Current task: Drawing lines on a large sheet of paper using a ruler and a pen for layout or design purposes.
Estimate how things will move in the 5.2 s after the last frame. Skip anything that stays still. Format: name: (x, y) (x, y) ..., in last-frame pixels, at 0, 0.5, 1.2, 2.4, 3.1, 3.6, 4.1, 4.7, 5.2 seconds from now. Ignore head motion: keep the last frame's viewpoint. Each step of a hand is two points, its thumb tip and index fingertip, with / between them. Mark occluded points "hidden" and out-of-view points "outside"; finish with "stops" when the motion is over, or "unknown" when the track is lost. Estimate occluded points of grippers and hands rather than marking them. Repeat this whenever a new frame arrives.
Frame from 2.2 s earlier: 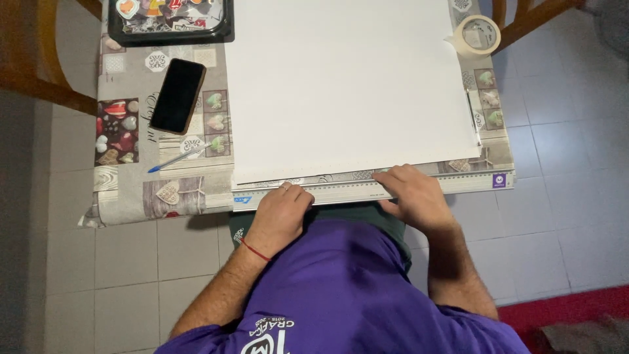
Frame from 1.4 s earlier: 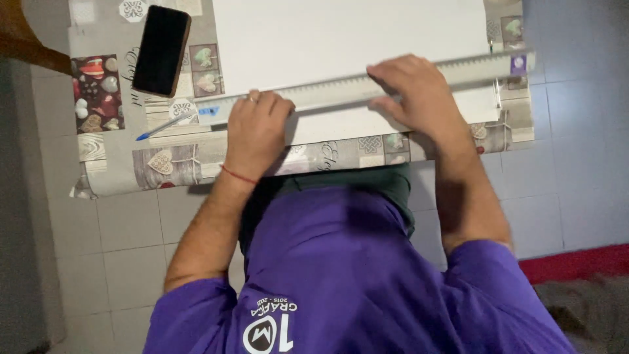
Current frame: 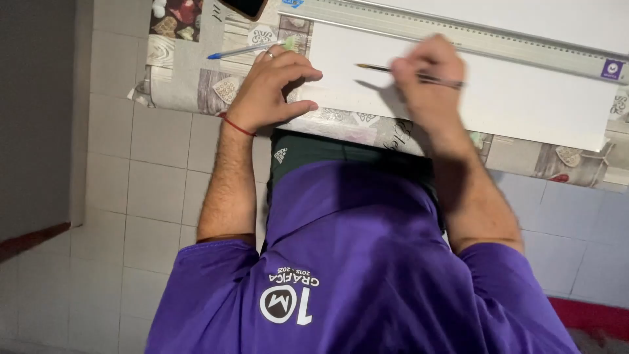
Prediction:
black ballpoint pen: (409, 75) (355, 102) (358, 108) (389, 114) (412, 114) (426, 117) (445, 117) (468, 124) (479, 127)
left hand: (317, 108)/(318, 80) (316, 109)/(310, 93) (306, 92)/(304, 95) (342, 86)/(337, 86) (367, 77)/(371, 59) (373, 86)/(375, 63) (378, 100)/(386, 89) (380, 123)/(385, 94) (380, 122)/(386, 93)
right hand: (392, 63)/(400, 57) (336, 102)/(333, 99) (338, 103)/(334, 100) (367, 109)/(363, 105) (386, 111)/(382, 108) (400, 112)/(394, 109) (417, 112)/(411, 110) (438, 115)/(432, 115) (450, 119)/(442, 118)

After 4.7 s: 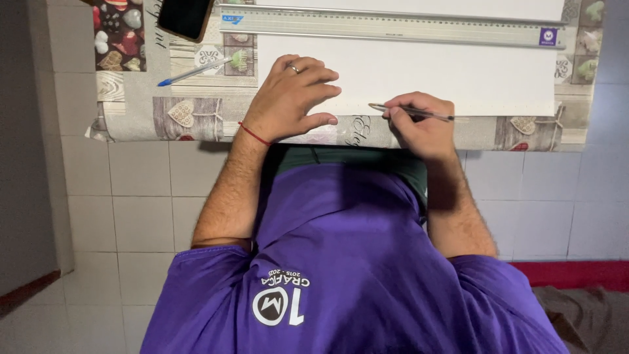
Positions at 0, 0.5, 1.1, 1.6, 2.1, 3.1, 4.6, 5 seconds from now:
black ballpoint pen: (411, 112) (423, 112) (430, 114) (445, 111) (470, 111) (489, 114) (537, 116) (542, 115)
right hand: (391, 106)/(385, 107) (403, 108)/(396, 108) (413, 109)/(405, 109) (430, 105)/(423, 106) (453, 105)/(444, 106) (474, 110)/(465, 109) (520, 106)/(511, 107) (526, 105)/(517, 106)

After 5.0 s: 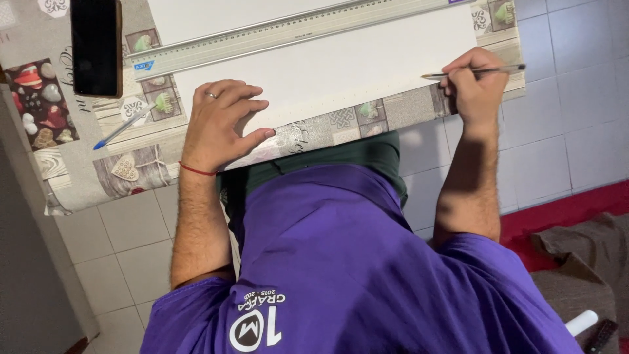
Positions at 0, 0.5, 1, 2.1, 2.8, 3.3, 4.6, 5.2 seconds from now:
black ballpoint pen: (473, 72) (496, 67) (513, 66) (516, 68) (526, 63) (542, 65) (544, 77) (534, 76)
right hand: (456, 67)/(446, 70) (477, 63)/(467, 66) (493, 62)/(485, 63) (499, 61)/(488, 62) (507, 58)/(499, 60) (520, 55)/(505, 52) (520, 50)/(520, 46) (501, 63)/(499, 61)

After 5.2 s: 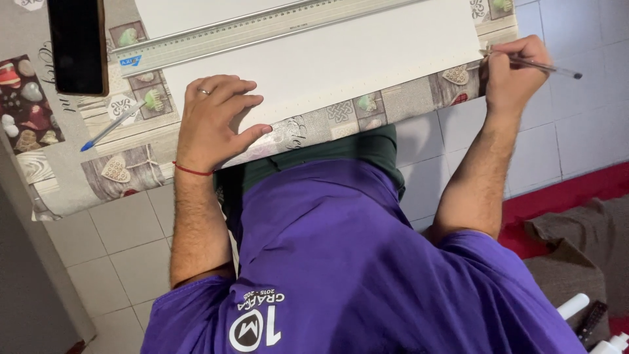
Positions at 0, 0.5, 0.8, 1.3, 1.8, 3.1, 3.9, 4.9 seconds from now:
long metal ruler: (295, 21) (295, 21) (295, 21) (295, 21) (295, 21) (295, 21) (313, 76) (346, 102)
black ballpoint pen: (533, 64) (520, 62) (519, 62) (542, 64) (466, 63) (402, 130) (397, 67) (444, 83)
large white paper sheet: (316, 43) (316, 43) (316, 43) (316, 43) (316, 43) (319, 76) (286, 62) (286, 62)
left hand: (271, 128)/(261, 103) (271, 128)/(261, 102) (271, 128)/(261, 103) (270, 129)/(259, 104) (268, 129)/(253, 103) (245, 147)/(252, 149) (135, 151)/(132, 125) (207, 154)/(183, 135)
right hand: (499, 52)/(497, 50) (490, 52)/(486, 51) (491, 52)/(486, 53) (508, 54)/(507, 55) (445, 31)/(445, 17) (387, 104)/(401, 123) (388, 84)/(387, 54) (434, 92)/(448, 78)

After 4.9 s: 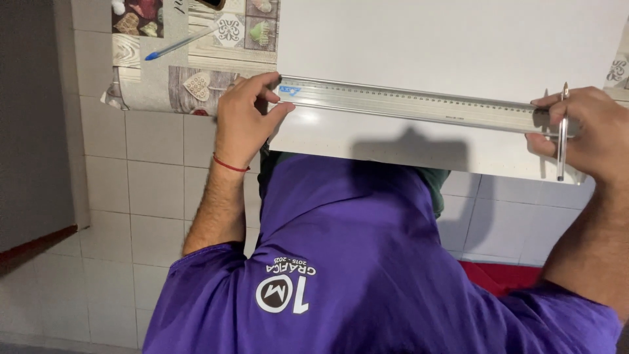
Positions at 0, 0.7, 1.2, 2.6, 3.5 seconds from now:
long metal ruler: (442, 109) (459, 110) (461, 107) (460, 96) (460, 100)
black ballpoint pen: (562, 132) (606, 47) hidden outside outside
roll of masking tape: hidden hidden hidden outside (416, 104)
left hand: (292, 105)/(279, 77) (291, 108)/(278, 70) (289, 107)/(278, 69) (290, 86)/(275, 58) (380, 113)/(384, 103)
right hand: (531, 136)/(555, 128) (572, 54)/(596, 71) (595, 7)/(610, 27) outside (406, 147)/(407, 124)

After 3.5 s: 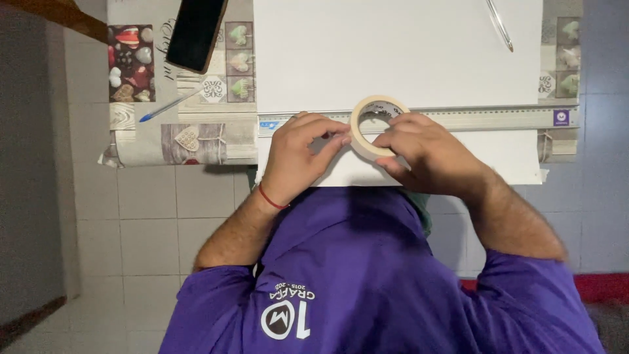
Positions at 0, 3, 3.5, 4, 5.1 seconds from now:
roll of masking tape: (379, 127) hidden hidden (580, 76) hidden
left hand: (348, 137)/(351, 128) (264, 101)/(255, 90) (263, 102)/(255, 92) (253, 106)/(251, 92) (262, 106)/(255, 96)

